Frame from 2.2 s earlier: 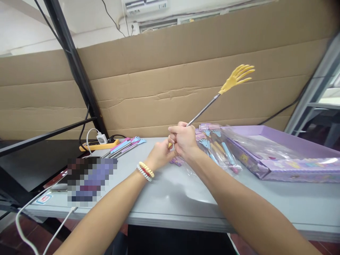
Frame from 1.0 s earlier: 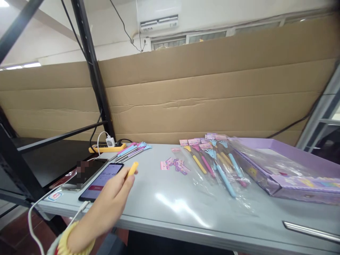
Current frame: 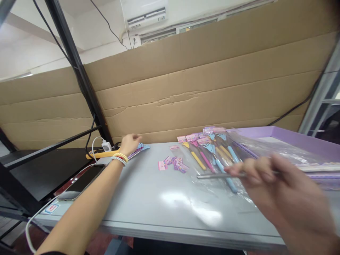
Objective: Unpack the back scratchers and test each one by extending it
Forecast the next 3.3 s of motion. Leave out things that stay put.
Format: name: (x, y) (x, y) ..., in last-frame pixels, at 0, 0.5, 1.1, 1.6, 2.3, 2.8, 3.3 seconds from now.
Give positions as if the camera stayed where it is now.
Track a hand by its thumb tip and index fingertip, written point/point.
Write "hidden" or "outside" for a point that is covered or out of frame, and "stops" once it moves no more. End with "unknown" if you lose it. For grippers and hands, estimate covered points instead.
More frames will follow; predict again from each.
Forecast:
yellow telescopic back scratcher: (266, 174) (205, 133) (183, 147) (176, 154) (177, 148) (179, 143) (213, 134)
left hand: (141, 137)/(139, 139) (174, 152)/(171, 161) (166, 152)/(160, 160) (170, 155)/(165, 163) (167, 152)/(164, 157) (163, 148)/(160, 151) (136, 142)/(136, 151)
right hand: (271, 153)/(269, 183) (194, 126)/(189, 137) (192, 137)/(194, 140) (181, 153)/(181, 150) (183, 144)/(186, 145) (190, 140)/(194, 138) (301, 117)/(313, 117)

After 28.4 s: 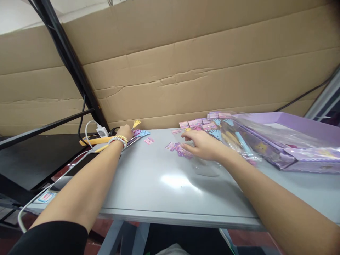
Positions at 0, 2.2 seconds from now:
yellow telescopic back scratcher: (129, 131) (127, 138)

